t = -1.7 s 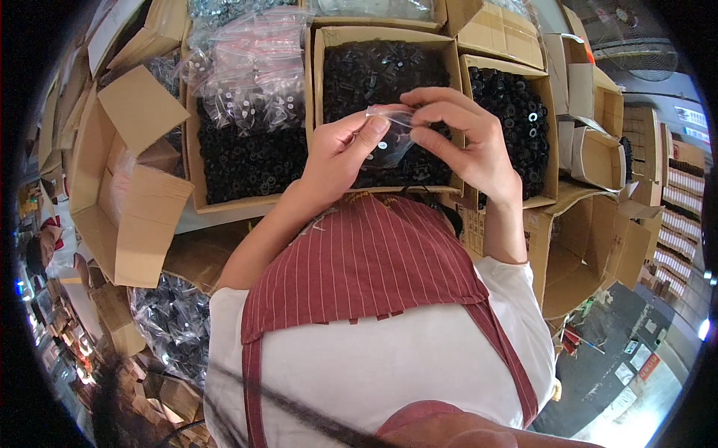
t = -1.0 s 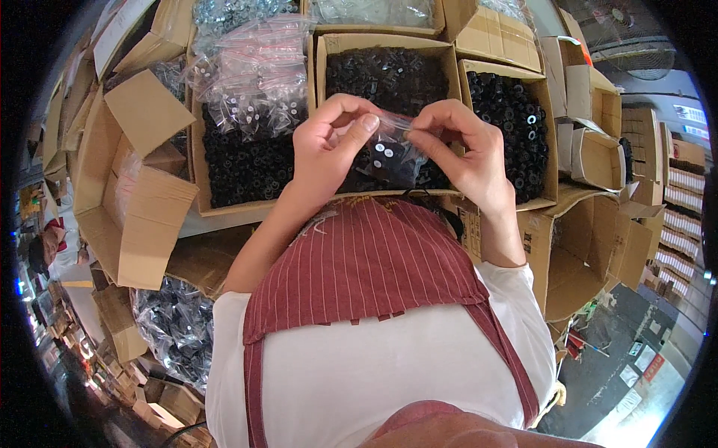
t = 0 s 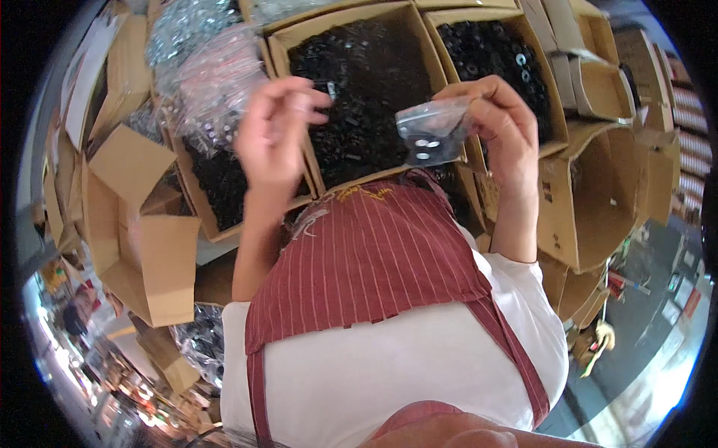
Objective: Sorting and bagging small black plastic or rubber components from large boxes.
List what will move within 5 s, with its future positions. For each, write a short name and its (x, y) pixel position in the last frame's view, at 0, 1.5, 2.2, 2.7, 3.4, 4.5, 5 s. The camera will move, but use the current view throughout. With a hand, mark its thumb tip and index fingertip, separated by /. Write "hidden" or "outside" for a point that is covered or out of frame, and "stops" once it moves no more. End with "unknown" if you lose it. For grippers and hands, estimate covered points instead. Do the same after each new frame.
small clear zip bag with parts: hidden (296, 141) (263, 156) (271, 155) (285, 141) (354, 138) (344, 134)
handful of small black plastic clips: hidden hidden hidden hidden (392, 79) (365, 95) (370, 96)
left hand: (301, 97)/(305, 86) (315, 131)/(295, 110) (206, 124)/(262, 88) (213, 120)/(267, 80) (278, 120)/(297, 90) (369, 139)/(366, 119) (373, 141)/(368, 123)
right hand: (478, 106)/(462, 103) (352, 149)/(311, 154) (355, 141)/(360, 110) (364, 136)/(370, 116) (386, 59)/(359, 75) (389, 112)/(347, 79) (383, 115)/(351, 86)

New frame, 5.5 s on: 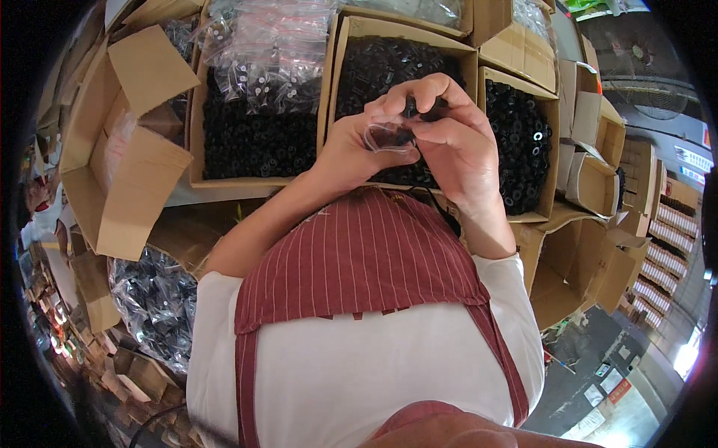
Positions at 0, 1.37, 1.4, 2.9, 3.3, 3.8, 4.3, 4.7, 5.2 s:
small clear zip bag with parts: (389, 136) (369, 123) (368, 122) (388, 135) (390, 140) (385, 138) (380, 136) (377, 128) (386, 142)
handful of black rings: hidden hidden hidden hidden hidden hidden hidden (516, 144) (495, 146)
left hand: (412, 157)/(414, 140) (395, 135)/(393, 123) (393, 134)/(391, 122) (401, 149)/(406, 123) (407, 156)/(411, 130) (407, 154)/(409, 138) (404, 146)/(403, 136) (398, 139)/(400, 128) (405, 152)/(409, 142)
right hand: (425, 133)/(425, 108) (368, 147)/(368, 126) (371, 146)/(371, 127) (404, 144)/(386, 110) (412, 126)/(395, 89) (507, 96)/(512, 86) (483, 131)/(491, 119) (532, 135)/(515, 130) (506, 128)/(484, 123)

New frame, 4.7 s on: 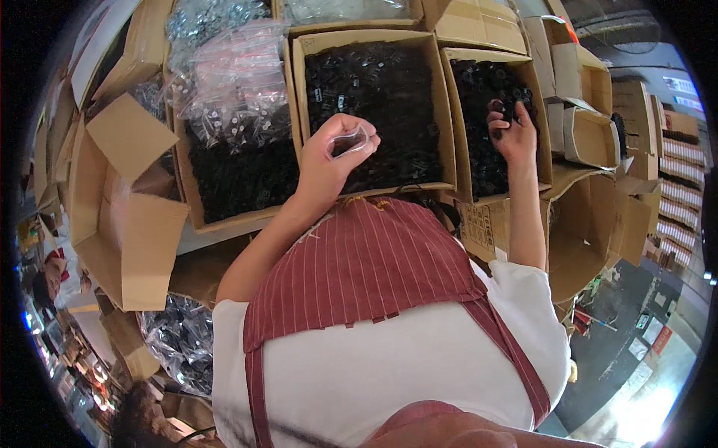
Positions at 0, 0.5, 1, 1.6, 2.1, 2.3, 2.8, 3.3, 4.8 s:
small clear zip bag with parts: (349, 141) (361, 152) (371, 157) (369, 151) (372, 151) (371, 149) (376, 152) (365, 152) (363, 159)
handful of black rings: (500, 116) (471, 127) (404, 156) (406, 151) (403, 152) (402, 153) (372, 121) hidden hidden
left hand: (372, 146)/(371, 135) (382, 157)/(384, 147) (389, 164)/(390, 137) (388, 164)/(387, 130) (391, 161)/(388, 123) (390, 159)/(387, 127) (395, 163)/(394, 132) (389, 159)/(386, 141) (387, 165)/(387, 138)
right hand: (514, 103)/(495, 102) (478, 106)/(454, 107) (381, 133)/(361, 135) (389, 120)/(351, 117) (366, 124)/(335, 109) (372, 111)/(339, 106) (374, 130)/(333, 105) (441, 94)/(428, 42) (401, 158)/(391, 150)

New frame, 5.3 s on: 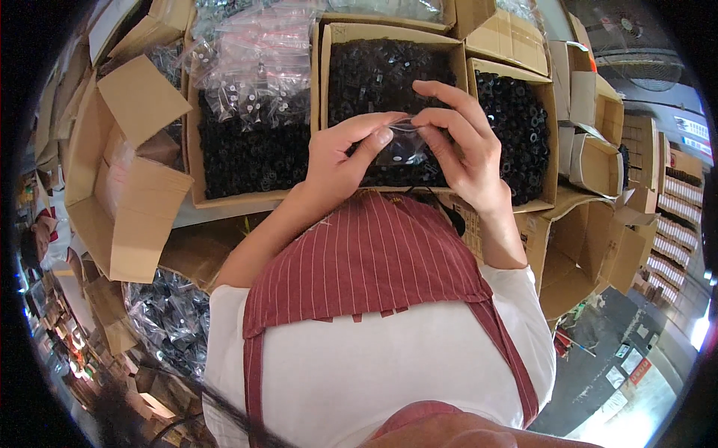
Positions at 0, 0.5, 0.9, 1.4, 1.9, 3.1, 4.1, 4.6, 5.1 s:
small clear zip bag with parts: (403, 148) (395, 148) (385, 144) (367, 133) (355, 139) (474, 243) hidden hidden hidden
small clear zip bag with white washers: hidden hidden hidden hidden hidden hidden (280, 110) (313, 142) (343, 156)
left hand: (389, 135)/(400, 118) (373, 118)/(376, 114) (371, 129)/(372, 126) (344, 119)/(343, 114) (323, 120)/(325, 119) (112, 144)/(115, 139) (249, 102)/(262, 99) (310, 127)/(296, 101) (326, 131)/(326, 125)
right hand: (423, 135)/(421, 125) (414, 138)/(414, 125) (388, 138)/(392, 125) (403, 134)/(405, 127) (397, 123)/(401, 120) (506, 225)/(498, 226) (309, 154)/(302, 101) (340, 130)/(333, 117) (353, 136)/(344, 102)

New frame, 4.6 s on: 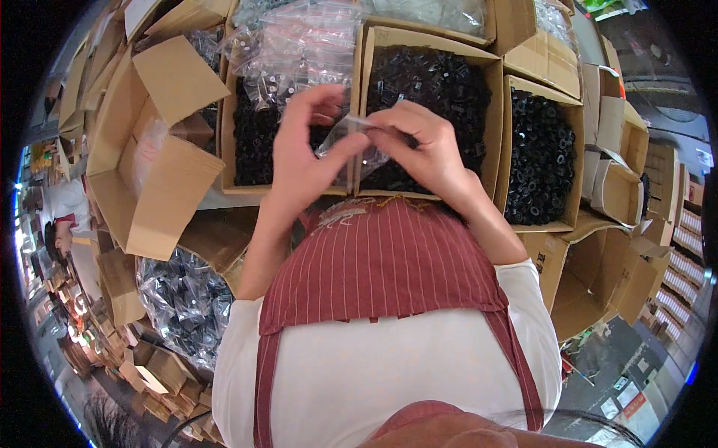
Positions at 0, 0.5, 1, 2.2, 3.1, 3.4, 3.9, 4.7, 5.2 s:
small clear zip bag with white washers: (351, 142) (380, 159) (375, 149) (250, 172) (136, 151) hidden hidden hidden hidden
small clear zip bag with parts: hidden hidden hidden hidden hidden hidden (305, 106) (342, 130) (312, 139)
left hand: (349, 127)/(339, 100) (365, 133)/(367, 128) (374, 139)/(357, 134) (258, 157)/(260, 125) (139, 131)/(132, 123) (254, 113)/(244, 97) (305, 111)/(292, 110) (345, 141)/(347, 102) (298, 109)/(322, 92)
right hand: (379, 134)/(374, 120) (391, 141)/(386, 106) (394, 155)/(377, 116) (382, 81)/(372, 76) (330, 74)/(317, 61) (306, 82)/(289, 69) (322, 93)/(300, 87) (384, 172)/(347, 157) (395, 148)/(406, 130)

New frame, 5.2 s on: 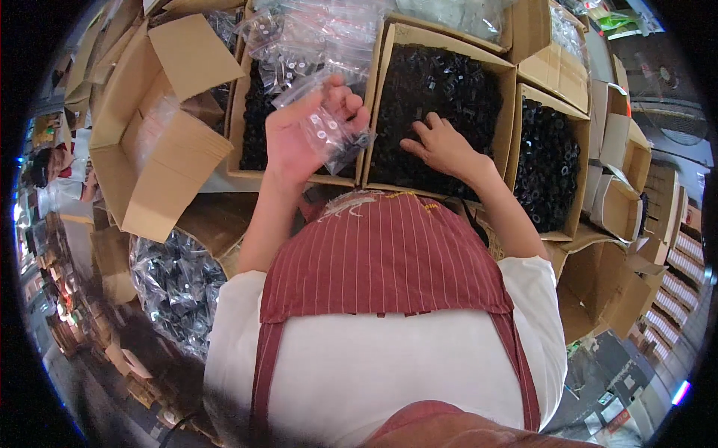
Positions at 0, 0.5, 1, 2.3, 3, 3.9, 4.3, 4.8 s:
small clear zip bag with parts: (328, 125) (352, 124) (387, 133) (390, 128) (379, 125) (386, 129) (429, 155) (434, 151)
handful of small black plastic clips: hidden hidden hidden hidden (455, 129) (474, 132) (469, 133) hidden
left hand: (317, 94)/(341, 80) (364, 103)/(371, 94) (409, 142)/(407, 122) (415, 143)/(416, 125) (403, 133)/(407, 118) (407, 137)/(413, 122) (440, 172)/(446, 158) (448, 173)/(455, 151)
right hand: (404, 145)/(416, 128) (452, 116)/(445, 123) (503, 109)/(450, 98) (410, 152)/(423, 130) (481, 101)/(440, 109) (472, 132)/(463, 109) (492, 120)/(457, 98) (509, 118)/(472, 107)

